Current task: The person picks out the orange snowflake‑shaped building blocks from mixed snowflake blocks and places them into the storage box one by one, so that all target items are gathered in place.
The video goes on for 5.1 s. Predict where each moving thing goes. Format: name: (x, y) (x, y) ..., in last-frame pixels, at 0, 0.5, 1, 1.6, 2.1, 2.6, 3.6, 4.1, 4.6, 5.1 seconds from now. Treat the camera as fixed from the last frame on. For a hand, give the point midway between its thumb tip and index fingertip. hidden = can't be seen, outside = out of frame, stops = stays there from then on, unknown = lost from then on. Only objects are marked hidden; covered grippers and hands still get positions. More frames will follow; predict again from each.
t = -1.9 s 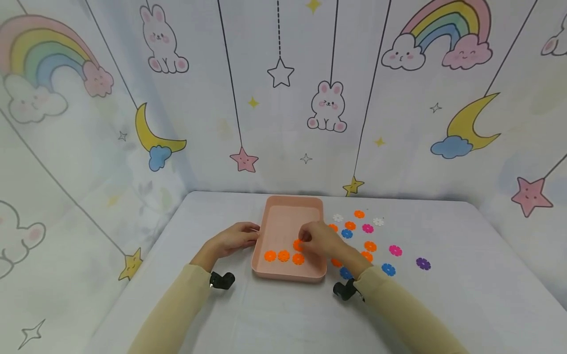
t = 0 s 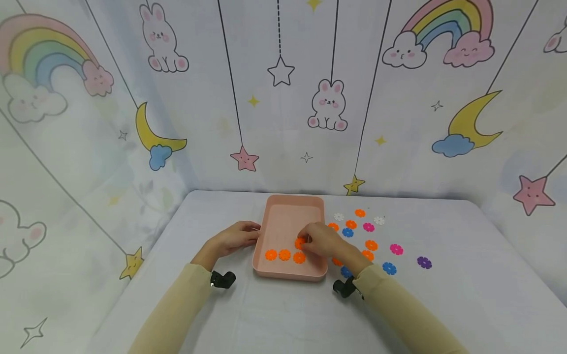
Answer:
right hand: (301, 245) (301, 244) (301, 245) (299, 246) (300, 243) (327, 235) (364, 214) (364, 214) (368, 212) (360, 210)

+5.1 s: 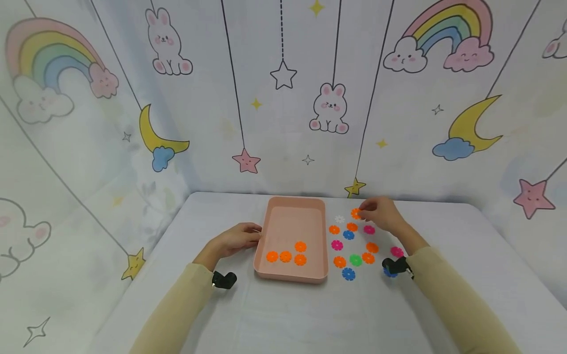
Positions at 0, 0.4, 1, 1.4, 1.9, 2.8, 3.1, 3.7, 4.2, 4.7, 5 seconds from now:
orange snowflake block: (356, 213) (338, 221) (301, 235) (289, 242) stops
right hand: (361, 213) (343, 220) (307, 234) (293, 240) (292, 242) (294, 236) (310, 234) (353, 221) (357, 226) stops

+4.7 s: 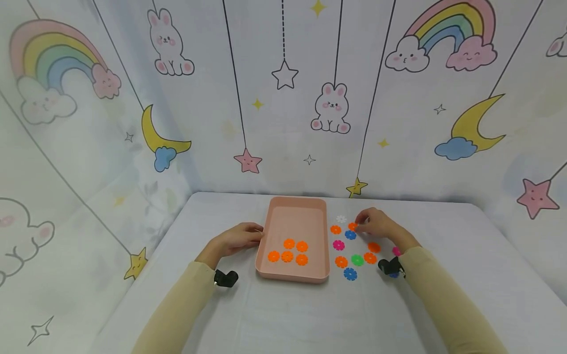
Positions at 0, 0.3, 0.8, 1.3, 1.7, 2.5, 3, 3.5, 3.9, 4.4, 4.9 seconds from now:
orange snowflake block: (353, 226) (353, 225) (357, 224) (343, 218) (315, 219) (278, 239) stops
right hand: (357, 227) (358, 227) (362, 223) (348, 216) (319, 218) (282, 236) (280, 239) (281, 239) (291, 231) (327, 230) (363, 237)

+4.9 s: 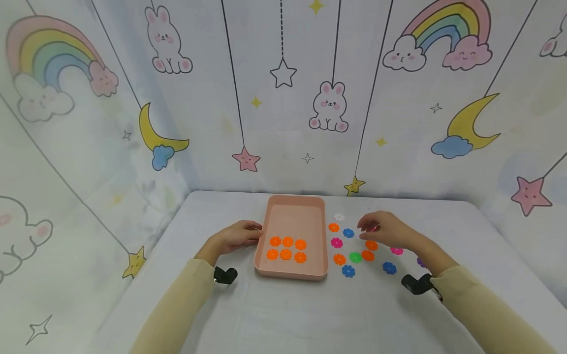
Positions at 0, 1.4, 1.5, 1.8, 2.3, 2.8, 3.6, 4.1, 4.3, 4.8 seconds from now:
orange snowflake block: (371, 246) (372, 245) (372, 245) (372, 244) (371, 239) (341, 234) (307, 230) stops
right hand: (361, 234) (375, 247) (375, 247) (377, 244) (376, 238) (347, 233) (310, 228) (309, 233) (310, 234) (315, 228)

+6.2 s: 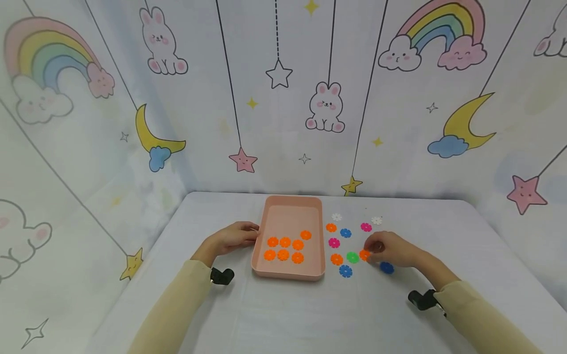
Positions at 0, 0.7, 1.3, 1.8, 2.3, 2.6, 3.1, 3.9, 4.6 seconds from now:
orange snowflake block: (365, 256) (365, 253) (330, 230) (302, 225) (295, 230) stops
right hand: (367, 256) (368, 251) (334, 230) (305, 224) (297, 229) (297, 229) (296, 225) (326, 228) (341, 254)

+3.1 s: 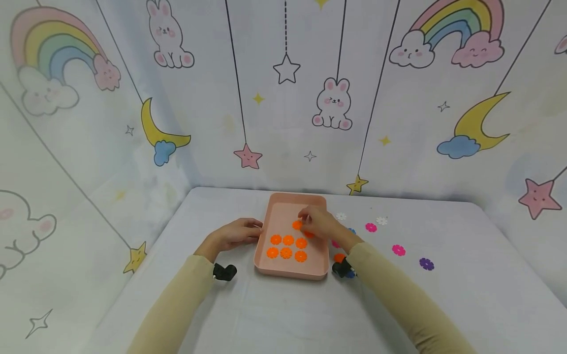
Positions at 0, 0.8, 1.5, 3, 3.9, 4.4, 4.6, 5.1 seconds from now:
orange snowflake block: (339, 258) (339, 258) (339, 258) (330, 232) (309, 222) stops
right hand: (301, 224) (331, 227) (345, 254) (334, 232) (311, 219) (310, 217) (315, 213) (336, 219)

